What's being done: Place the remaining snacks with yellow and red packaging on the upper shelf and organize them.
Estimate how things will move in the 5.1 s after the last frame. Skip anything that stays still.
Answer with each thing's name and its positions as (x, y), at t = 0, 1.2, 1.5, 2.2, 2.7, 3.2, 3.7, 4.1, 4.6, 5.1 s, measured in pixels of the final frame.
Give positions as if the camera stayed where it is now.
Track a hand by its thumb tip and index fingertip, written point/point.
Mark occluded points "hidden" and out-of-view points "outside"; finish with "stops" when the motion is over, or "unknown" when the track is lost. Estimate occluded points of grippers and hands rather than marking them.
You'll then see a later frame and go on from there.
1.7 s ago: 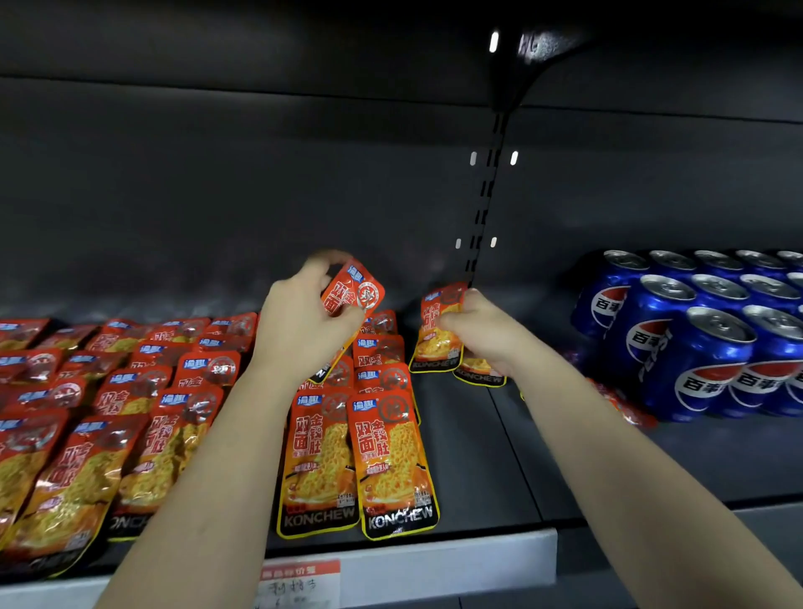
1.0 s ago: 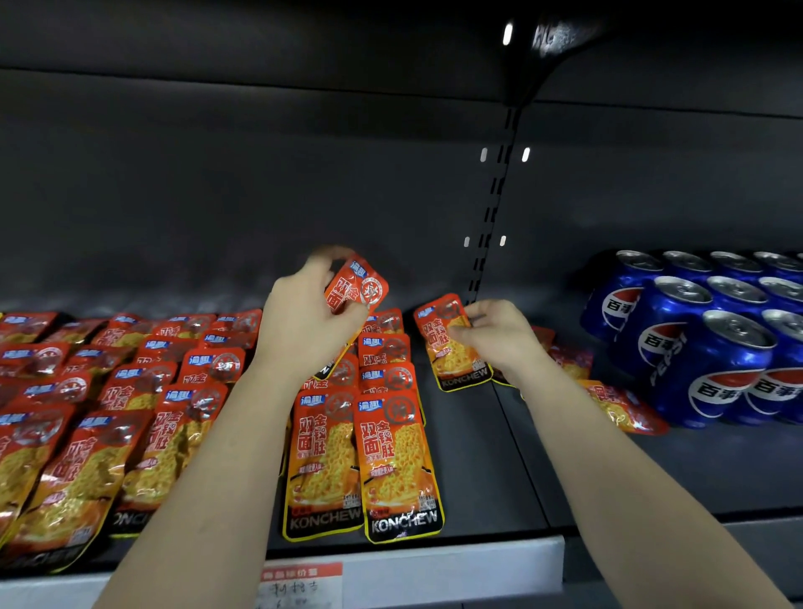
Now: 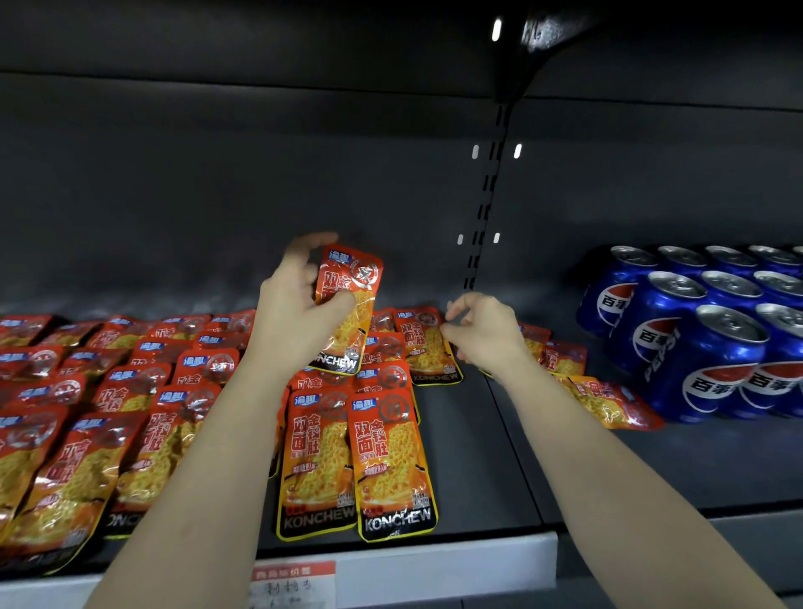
red and yellow snack packet: (344, 310) (448, 367) (451, 369) (446, 374) (444, 382) stops
red and yellow snack packet: (529, 343) (529, 343) (529, 343) (529, 343) (521, 355) (516, 345) (529, 326) (484, 306) (477, 335) (478, 340)
left hand: (353, 294)/(337, 239) (449, 353)/(435, 303) (456, 357)/(439, 300) (444, 360)/(441, 302) (439, 322)/(437, 304) (436, 320)/(439, 305) (484, 341)/(468, 278) (461, 310)/(443, 281) (443, 331)/(440, 311) (446, 328)/(440, 309)
right hand: (448, 329)/(448, 322) (504, 320)/(500, 316) (508, 315)/(503, 311) (512, 321)/(506, 317) (502, 351)/(516, 312) (494, 327)/(499, 306) (492, 291)/(489, 274) (488, 291)/(508, 256) (600, 386)/(547, 358) (569, 396)/(563, 370)

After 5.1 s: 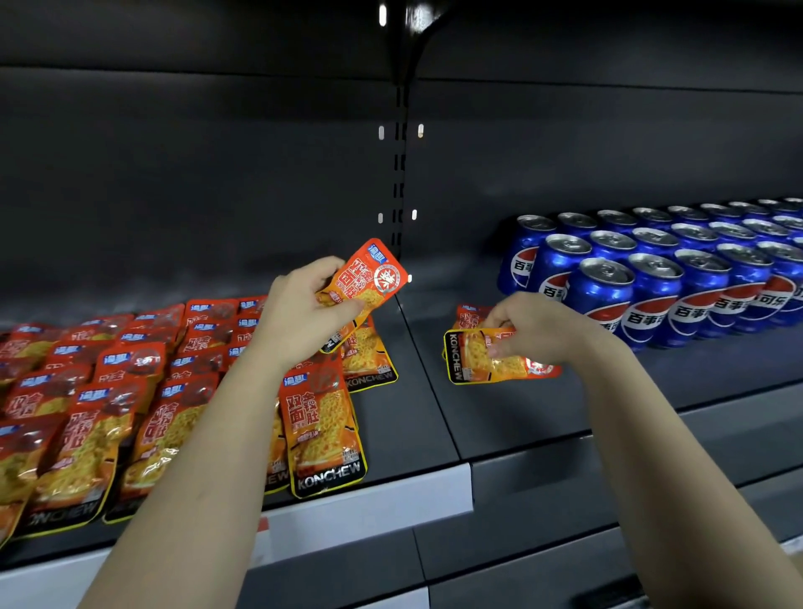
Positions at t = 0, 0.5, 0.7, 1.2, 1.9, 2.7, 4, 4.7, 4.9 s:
red and yellow snack packet: (359, 290) (339, 272) (325, 269) (286, 253) (292, 270) (294, 271) (323, 292) (386, 385) (392, 401)
red and yellow snack packet: (499, 355) (429, 300) (415, 293) (391, 277) (372, 356) (365, 368) (384, 347) stops
left hand: (367, 299)/(360, 282) (350, 279)/(338, 261) (338, 278)/(325, 259) (296, 261)/(284, 249) (303, 281)/(283, 257) (306, 284)/(286, 259) (339, 289)/(313, 239) (399, 378)/(389, 328) (404, 389)/(390, 337)
right hand: (487, 352)/(482, 330) (425, 291)/(431, 282) (406, 318)/(410, 291) (396, 265)/(395, 258) (380, 343)/(375, 329) (381, 333)/(383, 320) (392, 298)/(400, 304) (434, 296)/(431, 298) (441, 299)/(439, 302)

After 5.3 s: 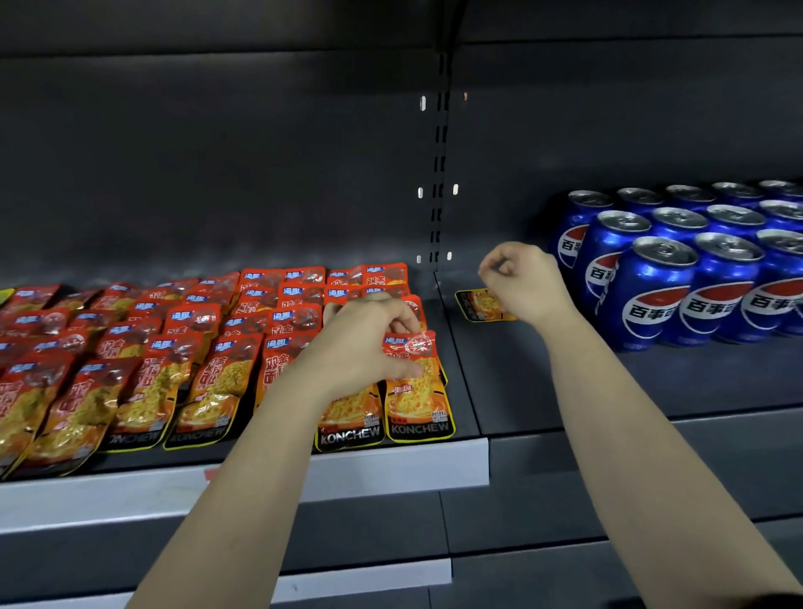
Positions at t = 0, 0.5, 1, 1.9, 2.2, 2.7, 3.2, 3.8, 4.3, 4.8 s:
red and yellow snack packet: (488, 305) (488, 305) (488, 305) (476, 285) (476, 260) (431, 257) (305, 313) (186, 384) (150, 401) (148, 405)
left hand: (429, 371)/(423, 331) (435, 344)/(421, 316) (467, 290)/(464, 273) (427, 276)/(429, 262) (462, 275)/(454, 232) (442, 264)/(437, 245) (243, 265)/(243, 266) (162, 290)/(168, 281) (157, 291)/(163, 282) (154, 288)/(161, 277)
right hand: (489, 271)/(481, 276) (494, 277)/(485, 279) (503, 277)/(494, 277) (485, 283)/(498, 244) (485, 243)/(501, 209) (433, 242)/(427, 236) (302, 295)/(307, 273) (195, 353)/(196, 322) (158, 374)/(161, 341) (154, 380)/(176, 330)

